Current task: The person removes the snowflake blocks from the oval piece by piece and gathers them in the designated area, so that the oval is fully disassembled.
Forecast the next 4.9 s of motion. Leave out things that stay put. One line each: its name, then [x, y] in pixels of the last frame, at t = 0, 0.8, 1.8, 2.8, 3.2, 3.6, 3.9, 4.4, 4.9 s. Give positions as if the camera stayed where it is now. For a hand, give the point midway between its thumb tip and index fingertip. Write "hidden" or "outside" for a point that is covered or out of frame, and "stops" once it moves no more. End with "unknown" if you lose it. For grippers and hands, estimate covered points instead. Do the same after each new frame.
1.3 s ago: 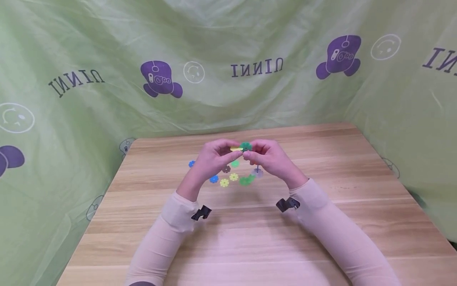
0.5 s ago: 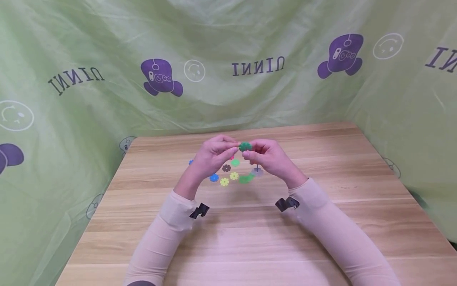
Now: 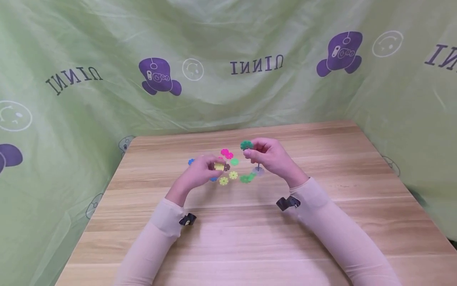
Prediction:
yellow snowflake block: [219, 167] [217, 187] stops
dark green snowflake block: [246, 145] [243, 147] [242, 151] [236, 148] [236, 150] [234, 150] [233, 150] [218, 158] [212, 179]
chain of green snowflake blocks: [247, 178] [245, 180] [248, 183] [256, 177] [260, 173] [259, 172] [257, 172] [259, 173] [261, 174]
left hand: [225, 169] [215, 187] [243, 156] [241, 150] [241, 154] [240, 156] [238, 155] [223, 162] [213, 179]

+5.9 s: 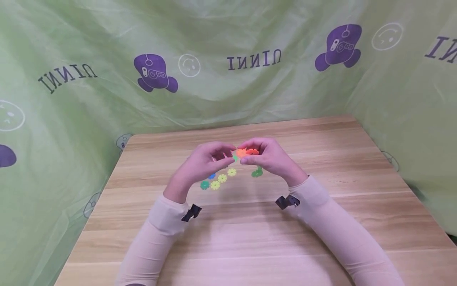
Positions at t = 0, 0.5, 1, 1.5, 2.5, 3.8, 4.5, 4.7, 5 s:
orange snowflake block: [241, 153] [244, 151] [235, 148] [236, 147] [205, 159] [202, 177] stops
red-orange snowflake block: [252, 152] [254, 147] [244, 144] [243, 145] [242, 145] [241, 150] [237, 153] [234, 155] [232, 157]
blue snowflake block: hidden hidden [252, 148] [252, 150] [251, 150] [250, 154] [247, 156] stops
left hand: [234, 158] [245, 153] [240, 152] [239, 152] [210, 162] [220, 160] [237, 158] [241, 157] [239, 161]

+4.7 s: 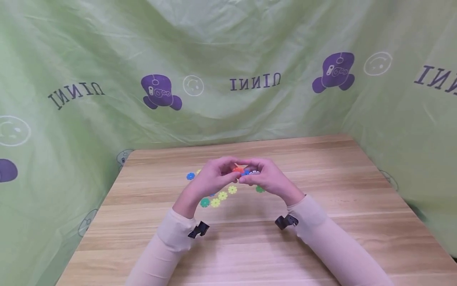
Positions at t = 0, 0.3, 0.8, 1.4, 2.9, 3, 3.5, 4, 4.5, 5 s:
red-orange snowflake block: [239, 170] [237, 172] [234, 169] [233, 170] [200, 183] [198, 185] [195, 203] stops
left hand: [243, 172] [242, 176] [240, 174] [238, 174] [201, 184] [197, 190] [198, 193] [239, 177] [249, 176] [248, 175]

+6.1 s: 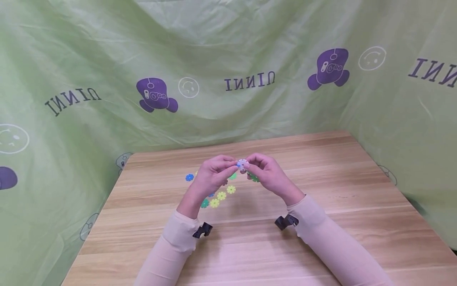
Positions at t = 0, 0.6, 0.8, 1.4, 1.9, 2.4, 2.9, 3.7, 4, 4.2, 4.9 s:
blue snowflake block: [236, 166] [216, 164] [195, 167] [182, 185] stops
pale gray snowflake block: [242, 164] [242, 163] [243, 163] [241, 167] [240, 170] [240, 175] [235, 171] [232, 174] [222, 172] [214, 171] [183, 192]
left hand: [239, 168] [220, 164] [200, 167] [178, 183] [217, 174] [244, 176] [239, 173] [239, 176] [229, 173] [219, 172] [185, 190]
right hand: [243, 167] [243, 166] [244, 166] [242, 170] [241, 173] [241, 176] [237, 174] [237, 177] stops

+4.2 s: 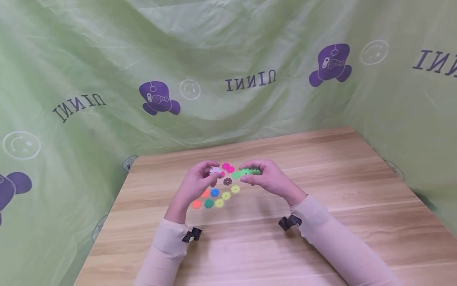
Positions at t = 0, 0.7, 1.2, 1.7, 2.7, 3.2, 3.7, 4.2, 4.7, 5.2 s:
pale gray snowflake block: [216, 171] [187, 192] [190, 200] stops
light green snowflake block: [245, 172] [243, 172] [243, 173] [242, 174] [238, 173] stops
chain of green snowflake blocks: [254, 172] [253, 172] [253, 173] [252, 174] [246, 169] stops
left hand: [221, 172] [189, 190] [189, 193] [215, 180] [238, 176] [240, 177] [243, 177] [242, 177] [242, 177] [238, 175]

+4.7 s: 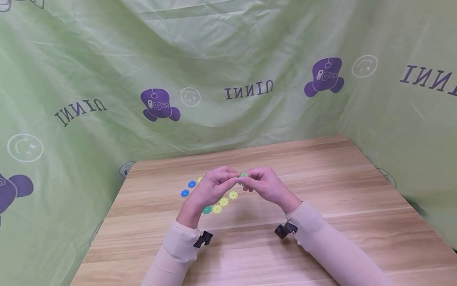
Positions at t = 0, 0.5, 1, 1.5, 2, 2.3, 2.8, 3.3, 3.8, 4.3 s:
light green snowflake block: [235, 176] [235, 176] [200, 174] [171, 191] [172, 193] [173, 194] stops
left hand: [241, 181] [237, 179] [206, 176] [175, 193] [174, 193] [196, 182] [239, 180] [242, 182] [246, 184] [243, 179]

